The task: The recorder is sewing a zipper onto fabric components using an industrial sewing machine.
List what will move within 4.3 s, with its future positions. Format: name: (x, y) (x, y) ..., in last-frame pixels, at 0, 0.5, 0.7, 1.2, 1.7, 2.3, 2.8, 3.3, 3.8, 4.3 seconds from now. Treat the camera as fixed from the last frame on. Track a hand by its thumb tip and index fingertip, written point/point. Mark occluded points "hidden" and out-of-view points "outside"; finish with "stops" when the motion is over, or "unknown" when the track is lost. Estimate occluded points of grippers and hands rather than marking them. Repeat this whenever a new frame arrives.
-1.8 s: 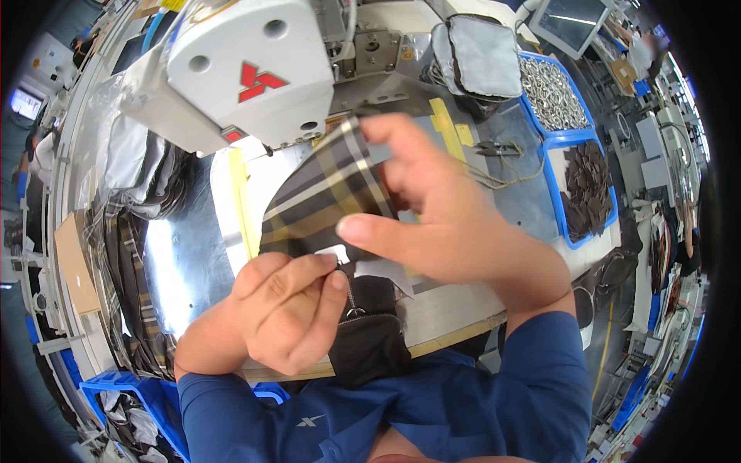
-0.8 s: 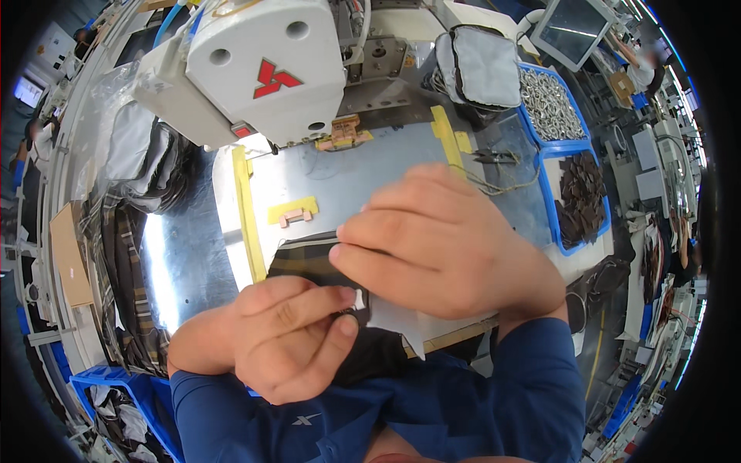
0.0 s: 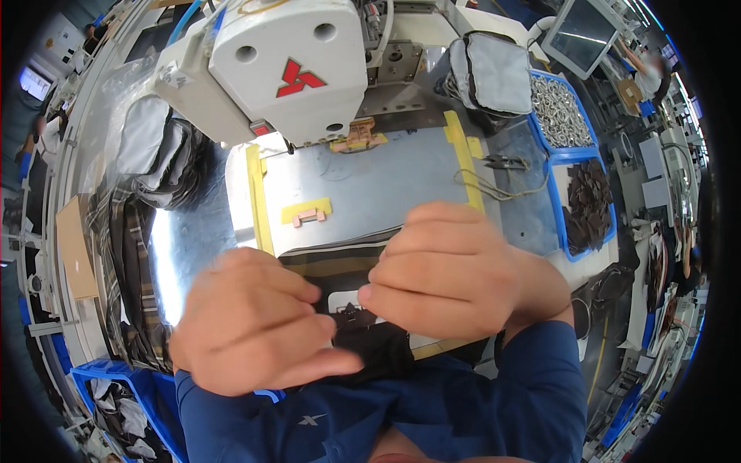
black zippered bag piece with plaid panel: (353, 301) (350, 305) (352, 299) (365, 305) (360, 294) (358, 295) (364, 288) (367, 272) (377, 261) (382, 249)
left hand: (354, 346)/(330, 325) (312, 320)/(319, 295) (320, 309)/(328, 296) (350, 316)/(355, 282) (359, 272)/(360, 243) (370, 263)/(371, 244) (372, 244)/(373, 229) (350, 168)/(352, 160) (355, 213)/(321, 177) (377, 233)/(360, 166)
right hand: (386, 302)/(374, 291) (391, 305)/(378, 299) (394, 302)/(378, 297) (392, 289)/(386, 280) (380, 263)/(378, 252) (374, 258)/(376, 247) (386, 237)/(386, 228) (366, 174)/(366, 175) (375, 164)/(392, 166) (379, 164)/(393, 155)

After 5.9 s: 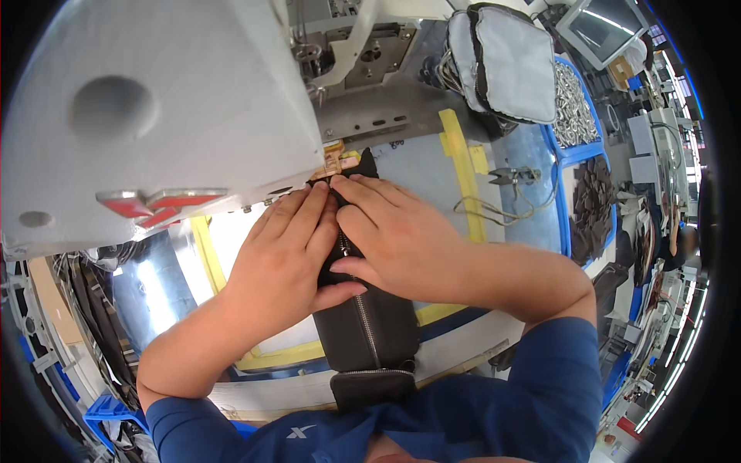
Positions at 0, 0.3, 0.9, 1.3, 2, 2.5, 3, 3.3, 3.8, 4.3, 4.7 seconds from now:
black zippered bag piece with plaid panel: (365, 301) (366, 302) (359, 295) (360, 299) (365, 302) (363, 302) (362, 302) (362, 300) (362, 300) (339, 301) (333, 305)
small dark brown leather tab: hidden hidden hidden (576, 197) (484, 194) (337, 196) (331, 194) (330, 190) (330, 192) (303, 190) hidden
right hand: (344, 268)/(342, 211) (348, 266)/(346, 209) (523, 151)/(530, 144) (572, 206)/(575, 197) (357, 192)/(360, 183) (358, 209)/(345, 192) (358, 213)/(341, 197) (361, 216)/(344, 200) (362, 219)/(346, 202) (335, 212)/(322, 196) (332, 217)/(318, 202)

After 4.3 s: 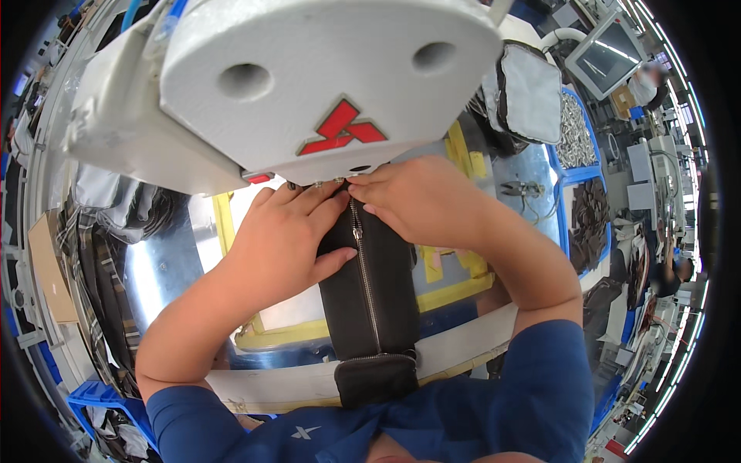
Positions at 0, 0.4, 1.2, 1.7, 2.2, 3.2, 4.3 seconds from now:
black zippered bag piece with plaid panel: (369, 289) (365, 291) (363, 292) (364, 291) (382, 285) (394, 286) (393, 285)
small dark brown leather tab: (346, 185) hidden hidden hidden hidden (373, 191) (375, 183)
silver metal D-ring: hidden hidden hidden hidden (563, 137) (376, 198) hidden
left hand: (341, 254)/(340, 198) (343, 256)/(339, 200) (341, 266)/(337, 197) (331, 265)/(331, 197) (354, 268)/(356, 202) (372, 277)/(375, 211) (369, 280)/(371, 199)
right hand: (373, 207)/(361, 192) (372, 210)/(358, 197) (370, 217)/(357, 197) (367, 225)/(356, 203) (560, 145)/(561, 142) (392, 197)/(383, 191) (399, 209)/(384, 182)

